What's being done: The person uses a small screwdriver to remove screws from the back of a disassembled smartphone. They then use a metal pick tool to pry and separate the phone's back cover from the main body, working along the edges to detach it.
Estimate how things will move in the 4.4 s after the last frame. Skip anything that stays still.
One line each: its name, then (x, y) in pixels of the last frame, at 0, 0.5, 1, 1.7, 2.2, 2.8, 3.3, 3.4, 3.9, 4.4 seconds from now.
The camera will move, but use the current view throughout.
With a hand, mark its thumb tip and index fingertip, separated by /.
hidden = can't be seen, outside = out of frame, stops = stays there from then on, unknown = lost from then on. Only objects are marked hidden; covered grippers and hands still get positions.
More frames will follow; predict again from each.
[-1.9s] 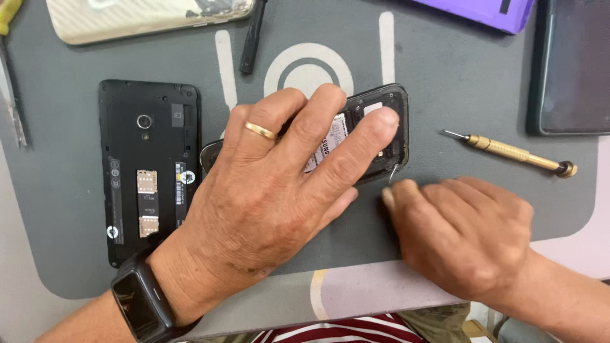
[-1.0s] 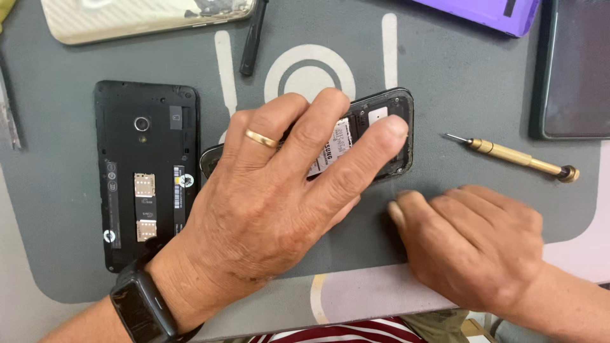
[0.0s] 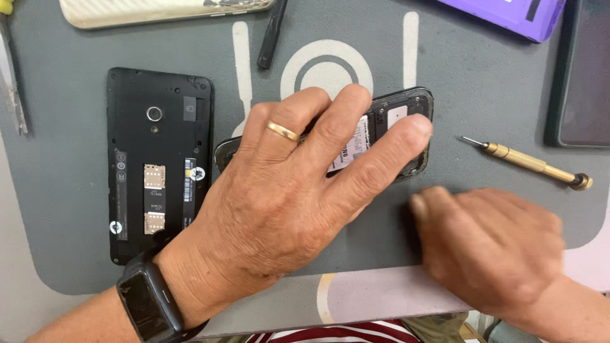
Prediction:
black Samsung phone with exposed battery: (329, 147) (329, 148) (328, 151) (323, 153) (323, 153) (319, 155) (318, 153) (317, 152) (317, 152) (314, 156)
thin metal pick: (420, 182) (426, 178) hidden hidden (411, 184) (436, 170) (420, 180) (418, 180) (415, 180) hidden
left hand: (371, 137)/(417, 126) (353, 152)/(408, 126) (346, 133)/(414, 125) (354, 134)/(406, 125) (353, 134)/(407, 121) (353, 194)/(390, 109) (357, 201)/(387, 107) (356, 201)/(386, 108) (356, 202)/(385, 108) (352, 207)/(383, 110)
right hand: (422, 198)/(433, 210) (448, 178)/(450, 206) (432, 194)/(437, 211) (446, 172)/(465, 225) (422, 190)/(431, 214) (466, 164)/(455, 195) (447, 170)/(438, 194) (443, 172)/(435, 190) (438, 173)/(437, 197) (431, 165)/(442, 191)

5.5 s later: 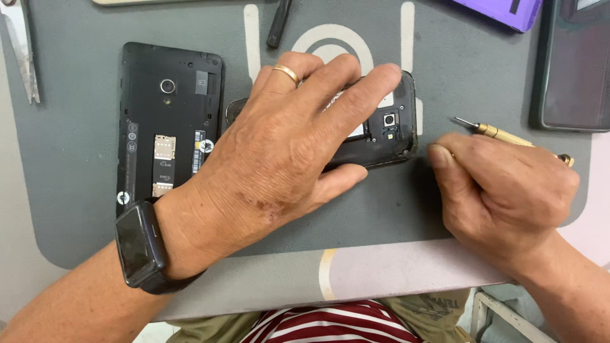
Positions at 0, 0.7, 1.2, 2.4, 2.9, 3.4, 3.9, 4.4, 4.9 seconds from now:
left hand: (355, 178)/(389, 75) (356, 180)/(390, 75) (356, 174)/(391, 77) (356, 174)/(391, 72) (358, 172)/(391, 71) (355, 174)/(390, 72) (359, 177)/(392, 72) (357, 177)/(392, 75) (354, 163)/(394, 79)
right hand: (444, 144)/(440, 160) (434, 147)/(425, 147) (432, 142)/(421, 154) (436, 146)/(428, 152) (433, 152)/(421, 144) (446, 138)/(436, 155) (437, 144)/(430, 157) (439, 182)/(424, 178) (437, 144)/(435, 164)

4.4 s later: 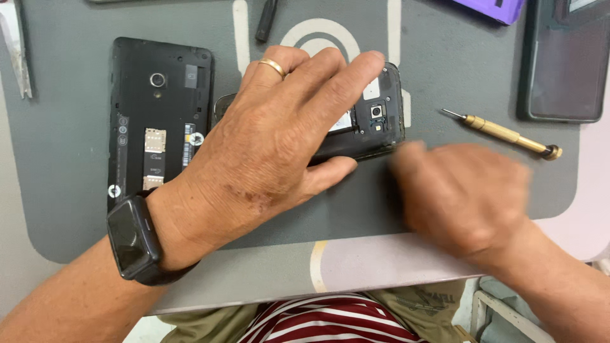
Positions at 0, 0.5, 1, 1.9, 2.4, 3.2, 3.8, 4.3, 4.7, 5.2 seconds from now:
left hand: (347, 168)/(375, 63) (344, 154)/(377, 66) (347, 162)/(379, 65) (348, 163)/(376, 65) (346, 162)/(377, 66) (349, 166)/(377, 66) (351, 166)/(378, 65) (348, 163)/(378, 64) (346, 158)/(376, 66) (345, 159)/(378, 65)
right hand: (426, 169)/(412, 167) (423, 132)/(423, 153) (420, 134)/(422, 157) (414, 138)/(429, 172) (431, 125)/(445, 170) (429, 135)/(452, 180) (429, 138)/(448, 189) (429, 130)/(454, 179) (426, 137)/(448, 185) (434, 128)/(457, 182)

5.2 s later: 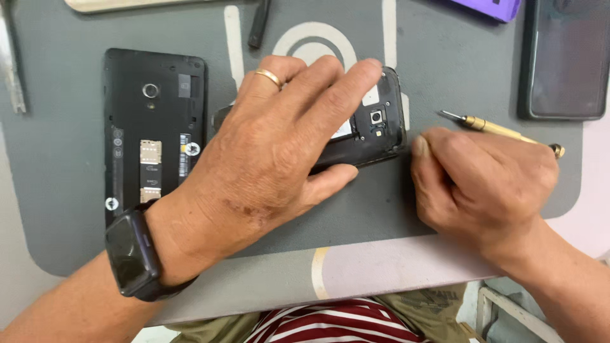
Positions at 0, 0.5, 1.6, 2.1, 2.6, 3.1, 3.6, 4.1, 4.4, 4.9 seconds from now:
black Samsung phone with exposed battery: (311, 125) (311, 125) (323, 128) (316, 126) (319, 128) (315, 131) (314, 131) (312, 130) (314, 130) (320, 138)
thin metal pick: hidden hidden hidden (426, 137) (419, 136) (382, 137) (383, 137) (407, 127) (422, 120) (443, 150)
left hand: (341, 163)/(370, 69) (348, 171)/(371, 68) (344, 162)/(407, 94) (351, 170)/(379, 65) (356, 184)/(375, 60) (360, 179)/(369, 62) (356, 179)/(371, 62) (354, 176)/(368, 63) (339, 189)/(359, 59) (356, 188)/(377, 89)
right hand: (431, 130)/(455, 184) (424, 128)/(444, 174) (434, 141)/(455, 186) (458, 128)/(451, 165) (449, 129)/(439, 144) (401, 133)/(393, 139) (405, 131)/(397, 140) (382, 158)/(384, 153) (448, 127)/(437, 136) (467, 160)/(455, 151)

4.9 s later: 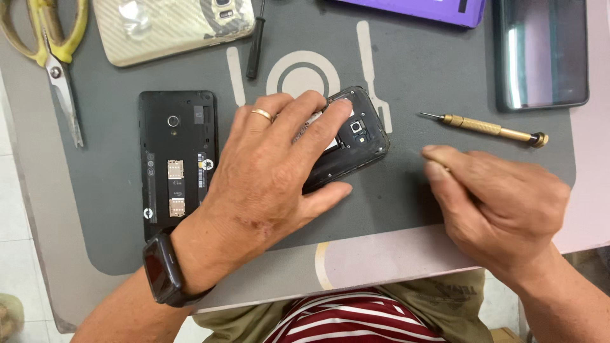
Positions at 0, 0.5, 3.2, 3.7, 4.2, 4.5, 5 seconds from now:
black Samsung phone with exposed battery: (307, 151) (313, 164) (313, 164) (313, 164) (327, 163) stops
thin metal pick: (416, 152) (393, 219) hidden hidden (298, 75) stops
gold precision screwdriver: (486, 128) (486, 128) (485, 129) (473, 132) (452, 136) (465, 146) (451, 143)
left hand: (344, 192)/(343, 107) (391, 217)/(390, 206) (277, 184)/(268, 154) (324, 182)/(295, 122) (349, 211)/(317, 134) stops
right hand: (437, 159)/(427, 152) (403, 224)/(402, 221) (508, 169)/(534, 131) unknown

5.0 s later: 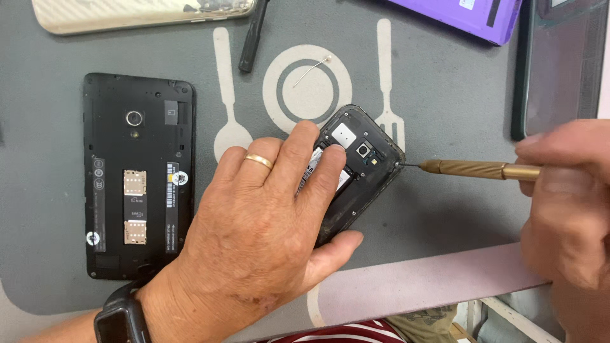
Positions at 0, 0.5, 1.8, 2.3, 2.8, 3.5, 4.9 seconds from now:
black Samsung phone with exposed battery: (336, 179) (335, 179) (327, 177) (323, 178) (330, 176) (331, 176) (341, 210)
gold precision screwdriver: (481, 170) (478, 171) hidden hidden (451, 169) (446, 170) (515, 194)
left hand: (355, 237)/(333, 150) (354, 238)/(331, 151) (349, 226)/(320, 149) (348, 219)/(312, 151) (350, 217)/(320, 150) (346, 212)/(324, 149) (310, 22)/(241, 104)
right hand: (561, 164)/(527, 150) (564, 179)/(517, 152) unknown

